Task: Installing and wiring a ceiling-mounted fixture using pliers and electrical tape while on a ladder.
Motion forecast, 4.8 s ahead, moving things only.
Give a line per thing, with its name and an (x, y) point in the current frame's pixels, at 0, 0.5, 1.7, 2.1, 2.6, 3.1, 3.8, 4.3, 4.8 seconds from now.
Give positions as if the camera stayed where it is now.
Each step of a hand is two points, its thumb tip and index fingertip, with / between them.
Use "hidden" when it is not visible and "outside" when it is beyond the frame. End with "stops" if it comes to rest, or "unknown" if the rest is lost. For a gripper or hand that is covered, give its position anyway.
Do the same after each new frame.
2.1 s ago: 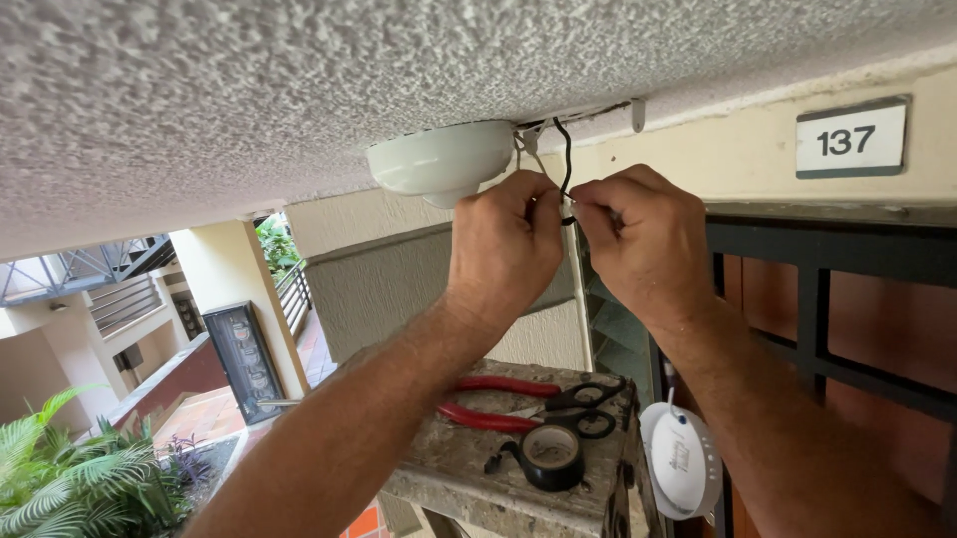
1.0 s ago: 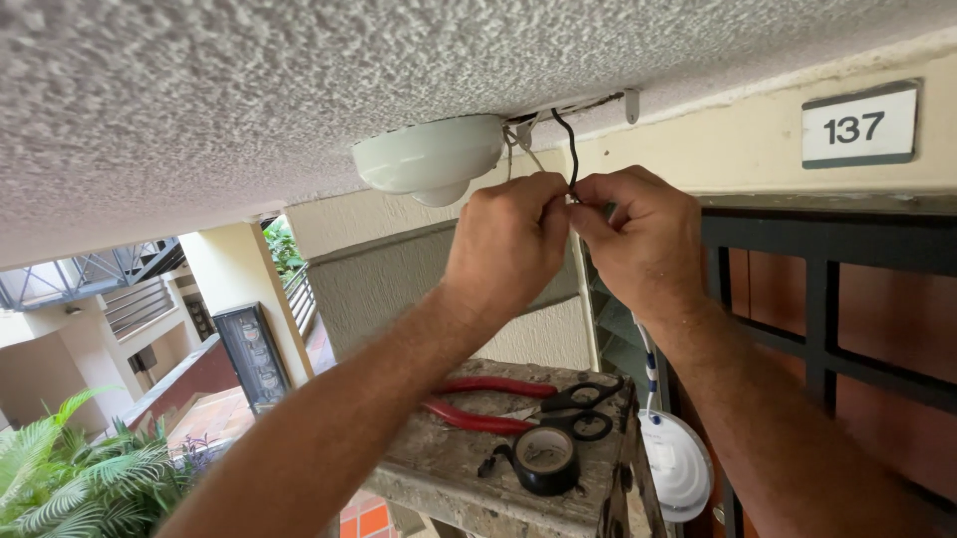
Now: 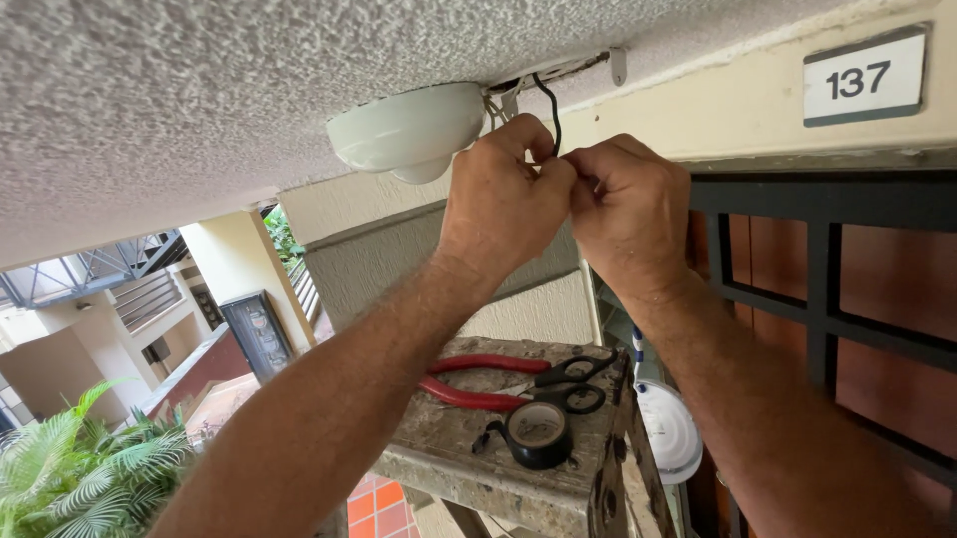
white LED light with driver box and cable: (637, 341) (623, 305) (605, 285) (587, 285) (596, 300) (612, 297) (618, 271) (606, 265) (598, 271)
left hand: (541, 168)/(551, 166) (543, 172)/(563, 170) (535, 185)/(547, 169) (544, 165)/(536, 199) (528, 169)/(530, 193) (530, 166)/(539, 187) (531, 172)/(532, 194) (539, 174)/(525, 188) unknown
right hand: (564, 163)/(564, 168) (562, 168)/(569, 146) (562, 151)/(550, 167) (554, 203)/(565, 137) (560, 186)/(553, 157) (556, 168)/(559, 172) (568, 166)/(556, 179) (566, 171)/(572, 156) (469, 356)/(481, 334)

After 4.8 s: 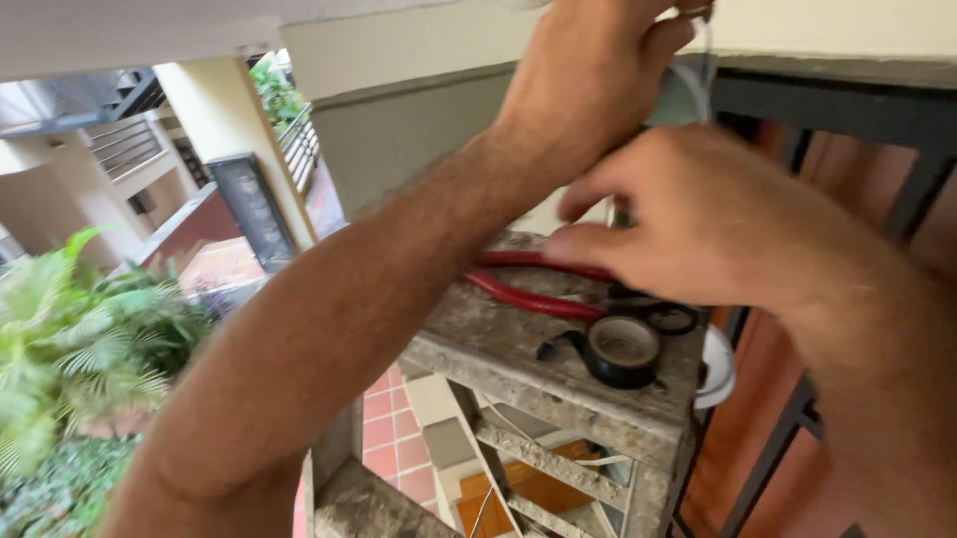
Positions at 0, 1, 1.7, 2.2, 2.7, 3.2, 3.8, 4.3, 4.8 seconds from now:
red-handled pliers: (502, 284) (476, 271) (491, 248) (814, 197) (853, 137) (785, 139) (763, 130) (806, 78) (823, 83)
white LED light with driver box and cable: (730, 170) (707, 181) (713, 180) (706, 192) (706, 183) (700, 186) (702, 181) (732, 166) (734, 176)
right hand: (559, 252)/(567, 227) (495, 285)/(518, 307) (516, 288)/(547, 292) (890, 266)/(900, 271) (869, 226)/(875, 193) (727, 297)/(826, 177) (749, 235)/(803, 176) (882, 100)/(935, 87) (868, 203)/(935, 85)

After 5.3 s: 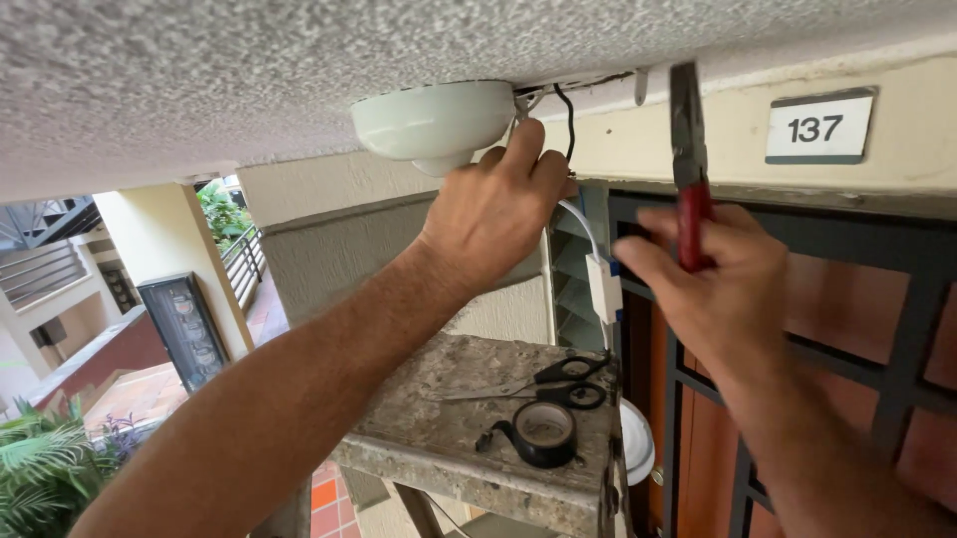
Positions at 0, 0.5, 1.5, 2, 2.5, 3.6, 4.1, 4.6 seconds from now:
red-handled pliers: (691, 187) (654, 185) (651, 173) (654, 183) (631, 212) (691, 218) (647, 210) (692, 255)
white LED light with driver box and cable: (604, 287) (609, 278) (613, 274) (609, 282) (592, 296) (568, 318) (554, 312) (547, 322)
left hand: (573, 182)/(542, 182) (579, 167)/(558, 174) (570, 162)/(564, 165) (580, 183)/(555, 182) (582, 207)/(576, 204) (585, 238)/(569, 246) (586, 248)/(575, 247) (559, 243)/(530, 251)
right hand: (626, 242)/(644, 234) (596, 228)/(608, 213) (610, 219)/(617, 207) (600, 229)/(609, 217) (576, 245)/(585, 236) (617, 271)/(643, 235) (593, 229)/(601, 228) (708, 346)/(686, 287)

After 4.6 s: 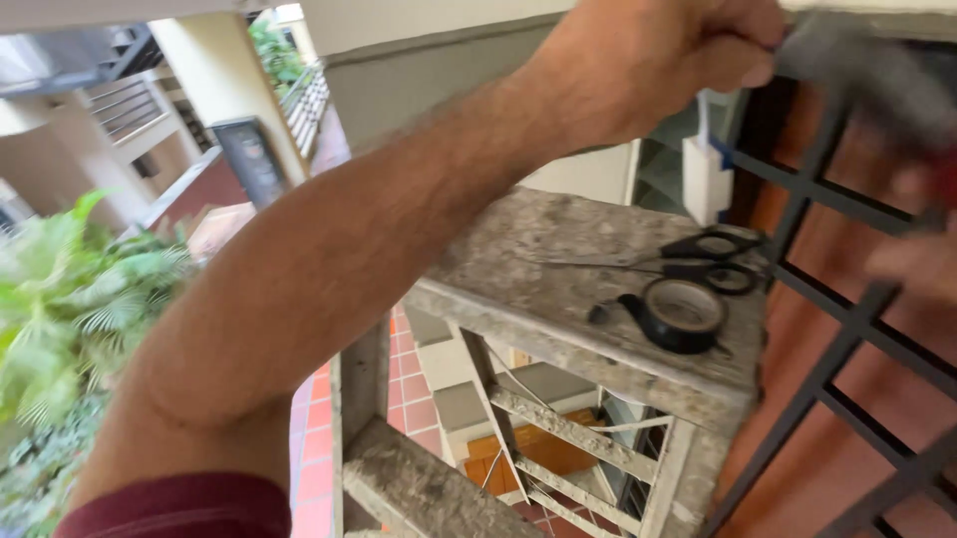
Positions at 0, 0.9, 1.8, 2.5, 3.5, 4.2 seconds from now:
red-handled pliers: (897, 112) (541, 248) (573, 249) stops
white LED light with driver box and cable: (706, 179) (713, 132) (720, 135) (709, 130) (712, 124) (701, 127)
left hand: (758, 59)/(712, 67) (753, 11)/outside outside outside outside outside
right hand: (878, 238)/(880, 156) (532, 202)/(602, 242) outside outside outside outside

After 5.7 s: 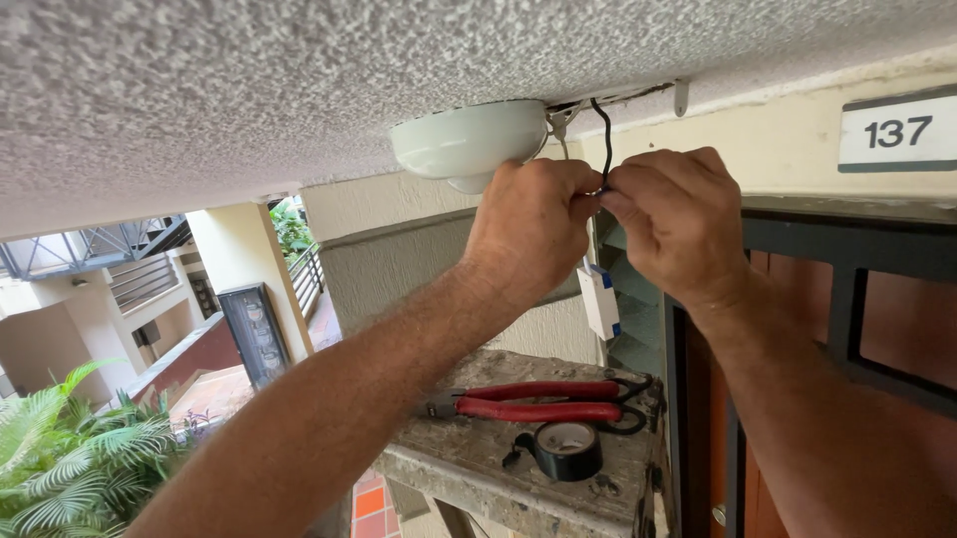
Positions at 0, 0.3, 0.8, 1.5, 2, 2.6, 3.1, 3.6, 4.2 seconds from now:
red-handled pliers: (516, 402) (516, 402) (516, 402) (516, 402) (516, 402) (516, 402) (460, 403) (464, 359) (757, 299)
white LED light with driver box and cable: (598, 300) (601, 297) (598, 303) (603, 303) (597, 303) (605, 311) (579, 295) (572, 287) (576, 302)
left hand: (590, 198)/(601, 189) (591, 196)/(606, 191) (588, 200)/(604, 194) (592, 199)/(607, 192) (584, 198)/(595, 204) (579, 208)/(592, 219) (567, 198)/(556, 224) (567, 200)/(576, 204) (558, 204)/(555, 218)
right hand: (606, 181)/(607, 187) (617, 179)/(610, 201) (621, 185)/(613, 184) (625, 189)/(614, 202) (600, 175)/(616, 175) (606, 254)/(620, 264) (466, 424)/(490, 423) (467, 361)/(494, 370) (757, 336)/(790, 343)

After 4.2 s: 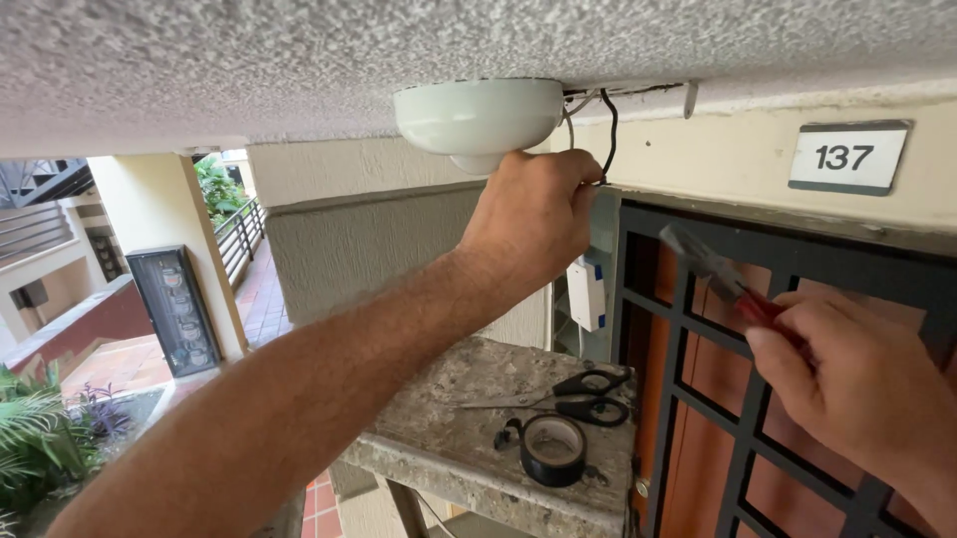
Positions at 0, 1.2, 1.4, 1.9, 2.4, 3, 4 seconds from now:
red-handled pliers: (745, 302) (693, 200) (692, 197) (686, 194) (690, 195) (666, 200) (668, 188)
left hand: (578, 194)/(573, 207) (573, 185)/(586, 194) (576, 186)/(589, 193) (578, 185)/(591, 193) (573, 182)/(582, 198) (578, 186)/(588, 195) (571, 183)/(579, 194)
right hand: (752, 338)/(778, 345) (785, 252)/(771, 252) (787, 250)/(771, 254) (760, 223)/(756, 218) (757, 199)/(764, 223) (712, 210)/(729, 207) (728, 181)/(738, 205)

